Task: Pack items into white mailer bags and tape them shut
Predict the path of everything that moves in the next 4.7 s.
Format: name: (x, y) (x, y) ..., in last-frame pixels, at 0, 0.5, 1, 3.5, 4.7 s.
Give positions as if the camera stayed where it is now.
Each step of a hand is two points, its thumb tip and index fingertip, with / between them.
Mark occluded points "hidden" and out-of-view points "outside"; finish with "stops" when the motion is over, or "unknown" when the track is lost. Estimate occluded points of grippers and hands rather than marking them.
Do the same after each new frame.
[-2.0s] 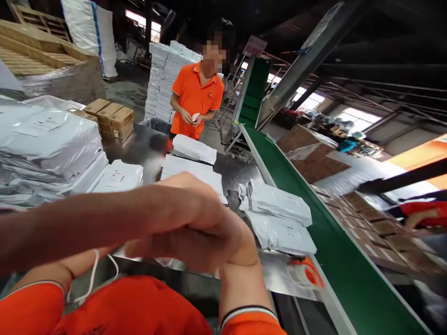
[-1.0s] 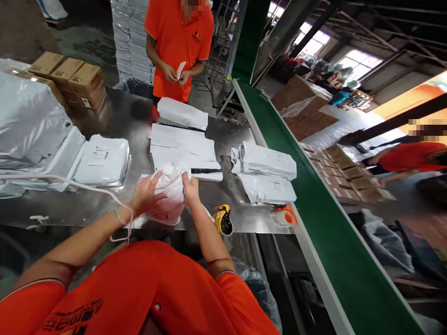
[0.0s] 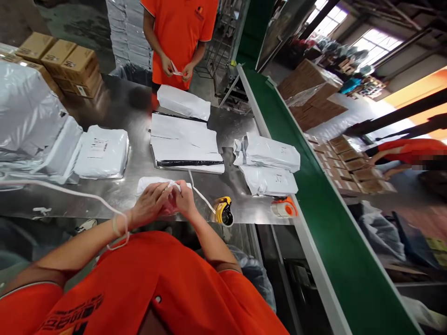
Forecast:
white mailer parcel with label: (161, 194) (163, 196) (160, 196) (160, 196) (170, 201)
yellow tape dispenser: (223, 210) (223, 210) (223, 210) (181, 195) (182, 197)
left hand: (167, 202)/(164, 191) (168, 195)/(162, 202) (165, 187)/(167, 180) (145, 170)/(144, 169) (162, 213)/(174, 173)
right hand: (170, 186)/(171, 189) (170, 198)/(172, 194) (182, 194)/(183, 194) (185, 202)/(191, 206) (188, 203)/(192, 207)

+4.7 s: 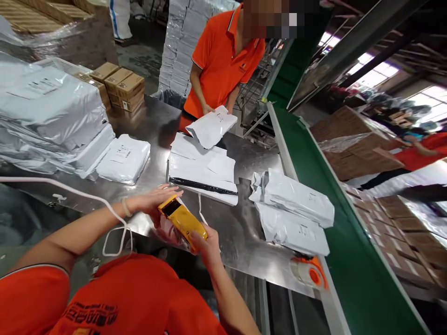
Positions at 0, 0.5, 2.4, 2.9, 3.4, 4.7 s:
white mailer parcel with label: (170, 221) (170, 223) (172, 218) (162, 218) (166, 215) (177, 199)
yellow tape dispenser: (183, 221) (184, 221) (198, 258) hidden hidden (204, 225)
left hand: (159, 232)/(182, 193) (162, 229)/(184, 193) (158, 217)/(175, 200) (153, 205)/(172, 180) (149, 199)/(169, 189) (175, 208)/(193, 196)
right hand: (187, 231)/(190, 236) (188, 231)/(191, 235) (204, 264)/(210, 274) unknown

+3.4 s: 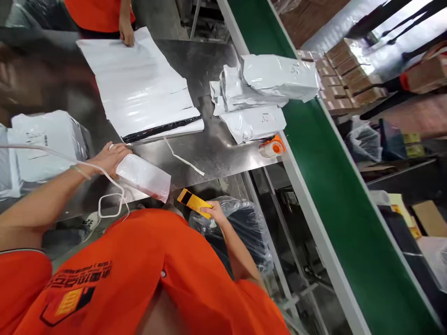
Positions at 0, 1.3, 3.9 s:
white mailer parcel with label: (143, 177) (139, 158) (157, 159)
yellow tape dispenser: hidden (172, 165) (198, 169)
left hand: (115, 174)/(130, 154) (141, 167)/(153, 145) (169, 197)/(166, 200)

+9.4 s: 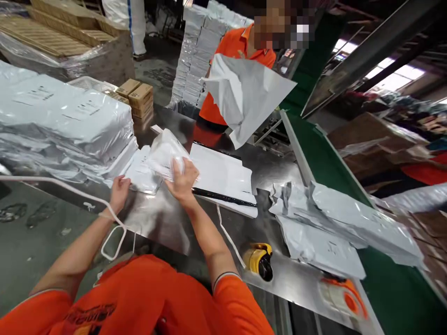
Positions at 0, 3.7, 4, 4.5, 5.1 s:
white mailer parcel with label: (170, 156) (146, 158) stops
yellow tape dispenser: (259, 261) (259, 261) (259, 261) (259, 261) (270, 255)
right hand: (167, 178)/(171, 162) (230, 220)/(233, 215) (209, 217)/(208, 211) (209, 211)/(209, 211) (265, 256)/(270, 262)

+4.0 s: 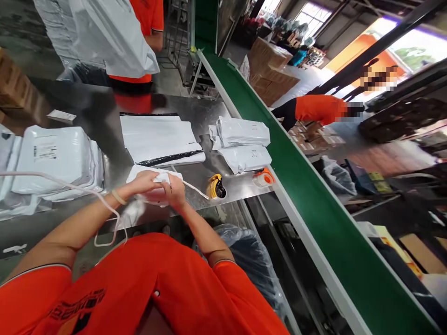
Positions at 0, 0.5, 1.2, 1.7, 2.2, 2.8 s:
yellow tape dispenser: (216, 187) (216, 187) (220, 181) (172, 177) (175, 181) (168, 180)
left hand: (165, 184)/(160, 183) (160, 178)/(165, 174) (163, 176)/(167, 175) (164, 175)/(166, 171) unknown
right hand: (163, 181)/(161, 176) (160, 176)/(161, 175) (216, 184)/(220, 186) (178, 184)/(180, 185) (180, 191)/(179, 189) (174, 186)/(178, 188)

